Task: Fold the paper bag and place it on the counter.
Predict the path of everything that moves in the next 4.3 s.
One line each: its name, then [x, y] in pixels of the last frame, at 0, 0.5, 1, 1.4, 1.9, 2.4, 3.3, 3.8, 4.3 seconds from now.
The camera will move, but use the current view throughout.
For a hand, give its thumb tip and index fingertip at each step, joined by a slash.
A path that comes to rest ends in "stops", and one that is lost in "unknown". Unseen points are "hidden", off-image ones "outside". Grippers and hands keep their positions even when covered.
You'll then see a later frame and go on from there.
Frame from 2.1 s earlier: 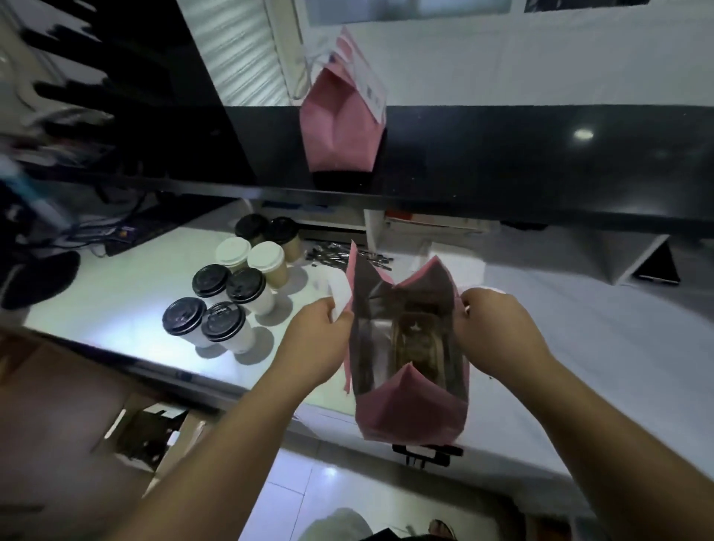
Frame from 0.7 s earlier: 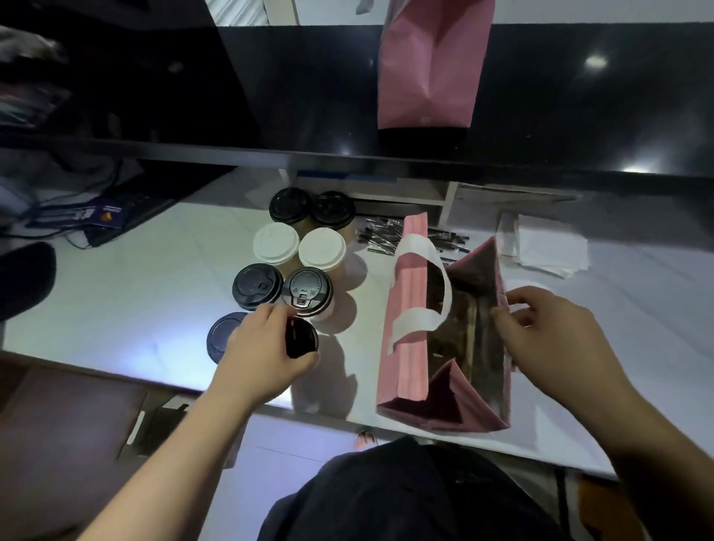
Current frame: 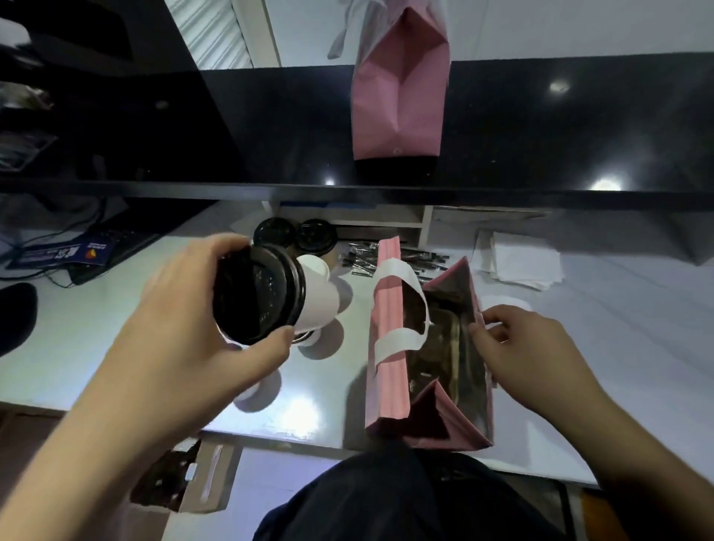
pink paper bag with white handles: [430, 351] [452, 362] [454, 359] [448, 357] [437, 354] [425, 353] [430, 355] [452, 367] [448, 352]
white paper cup with black lid: [277, 294] [459, 329] [455, 318] [453, 319] [444, 317] stops
white paper cup with black lid: [248, 388] [248, 388] [248, 388] [248, 388] [248, 388] [232, 363] [286, 270] [463, 337] [465, 373]
left hand: [286, 346]/[262, 252] [466, 360]/[466, 305] [443, 335]/[452, 287] [437, 334]/[444, 298] [447, 258]/[455, 244] [251, 365]/[222, 337] [318, 318]/[266, 208] [456, 364]/[477, 291] [434, 371]/[473, 340]
right hand: [471, 321]/[470, 327] [504, 318]/[511, 355] [513, 321]/[521, 353] [505, 325]/[513, 352] [492, 314]/[503, 349] [476, 327]/[490, 356] [475, 327]/[484, 356] [508, 335]/[515, 362] [507, 333]/[514, 359]

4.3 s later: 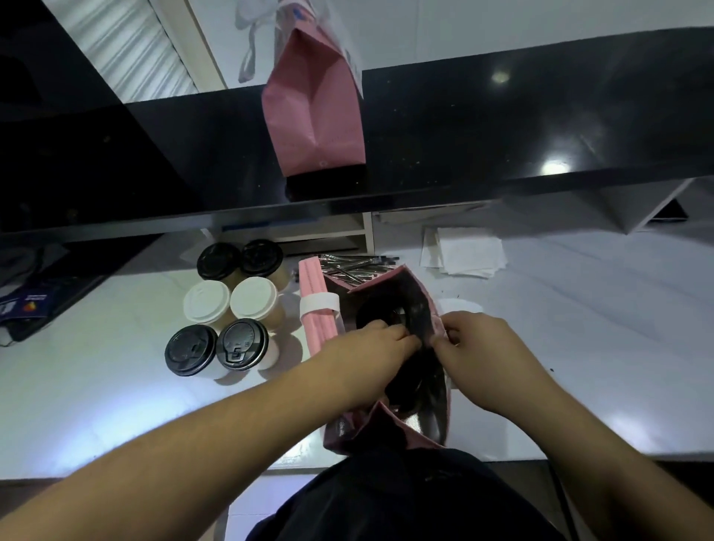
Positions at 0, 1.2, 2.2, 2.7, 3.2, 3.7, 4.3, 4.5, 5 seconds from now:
pink paper bag with white handles: [385, 357] [401, 342] [414, 328] [415, 330] [410, 333] [413, 336] [420, 337] [417, 339] [404, 331]
white paper cup with black lid: [408, 374] [414, 356] stops
wrapped black straws: hidden hidden hidden hidden [306, 257] [374, 309] [437, 351] hidden hidden
left hand: [382, 376]/[417, 339] [363, 232]/[365, 236] [333, 284]/[340, 281] [317, 282]/[331, 283] [312, 251]/[312, 258] [394, 293]/[389, 300] [443, 304]/[431, 317] [423, 294]/[427, 300] [384, 338]/[343, 326]
right hand: [437, 330]/[447, 354] [459, 306]/[470, 342] [468, 306]/[472, 338] [468, 308]/[477, 340] [465, 311]/[475, 339] [467, 310]/[478, 335] [480, 309]/[488, 338] [483, 312]/[492, 340] [442, 284]/[457, 267]

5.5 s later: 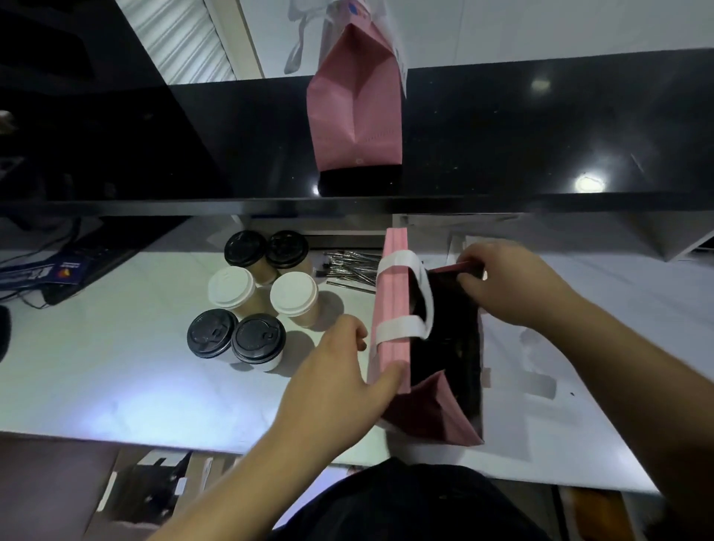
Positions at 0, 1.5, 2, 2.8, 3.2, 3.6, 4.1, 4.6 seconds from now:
pink paper bag with white handles: [430, 346] [422, 336] [423, 317] [423, 314] [422, 325] [418, 337] [405, 326] [411, 335]
white paper napkins: [497, 260] [497, 260] [497, 260] [510, 239] [560, 235] [432, 332] [397, 344] [411, 335]
left hand: [404, 363]/[368, 339] [371, 276]/[371, 273] [366, 256]/[368, 262] [368, 248]/[367, 254] [370, 256]/[375, 260] [372, 254]/[376, 257] [376, 253]/[379, 259] [374, 277]/[377, 272]
right hand: [460, 274]/[459, 270] [527, 286]/[516, 297] [468, 258]/[485, 253] [518, 233]/[512, 247] [602, 202]/[580, 204] [423, 283]/[416, 286] [409, 345]/[408, 342] [447, 309]/[431, 317]

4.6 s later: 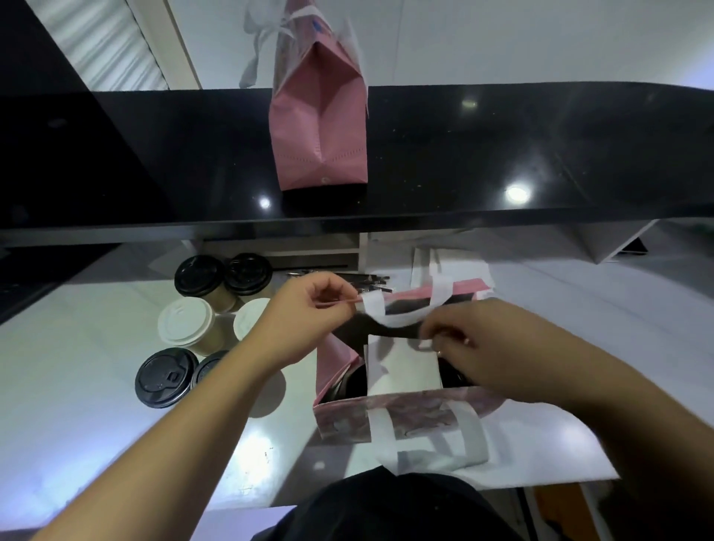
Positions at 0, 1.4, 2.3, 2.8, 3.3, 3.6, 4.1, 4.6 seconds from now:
pink paper bag with white handles: [399, 363] [408, 382] stops
left hand: [355, 304]/[358, 299] [338, 374]/[336, 328] [333, 367]/[352, 350] [365, 347]/[375, 336] [412, 337]/[431, 321] [411, 339]/[422, 325] [338, 341]/[348, 329] [346, 335]/[355, 327]
right hand: [436, 334]/[421, 343] [468, 346]/[482, 304] [470, 353]/[469, 341] [432, 351]/[429, 340] [434, 343]/[434, 340] [468, 348]/[469, 345] [478, 343]/[466, 338] [463, 377]/[445, 319]

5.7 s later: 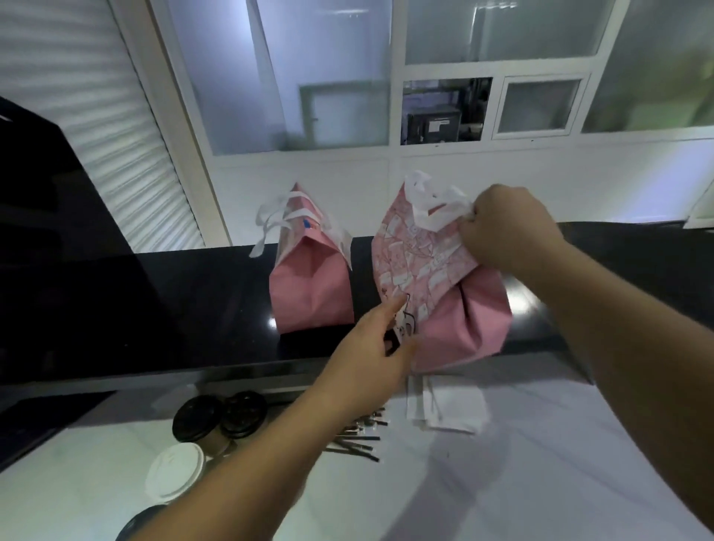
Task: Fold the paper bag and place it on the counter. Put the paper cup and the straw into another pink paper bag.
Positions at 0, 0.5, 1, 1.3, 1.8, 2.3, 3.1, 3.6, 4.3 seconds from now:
pink paper bag with white handles: [441, 284] [394, 259] [389, 262] [388, 258] stops
left hand: [421, 334]/[408, 290] [393, 284]/[381, 255] [386, 300]/[363, 268] [394, 311]/[369, 280] [442, 375]/[427, 333] [623, 520]/[603, 454] unknown
right hand: [466, 220]/[484, 235] [403, 199]/[409, 206] [394, 199]/[404, 211] [402, 207]/[420, 220] [473, 315]/[482, 308] outside unknown

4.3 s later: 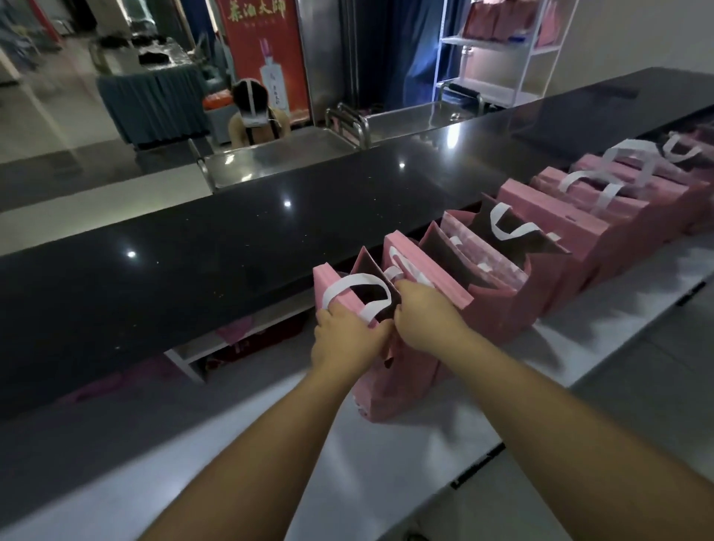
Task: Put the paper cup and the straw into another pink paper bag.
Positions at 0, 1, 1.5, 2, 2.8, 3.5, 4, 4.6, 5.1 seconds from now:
pink paper bag with white handles: [374, 340] [289, 424] outside hidden hidden hidden hidden hidden hidden
left hand: [391, 318]/[335, 304] [195, 434]/[223, 474] unknown
right hand: [405, 309]/[398, 288] [316, 360]/[312, 367] outside unknown

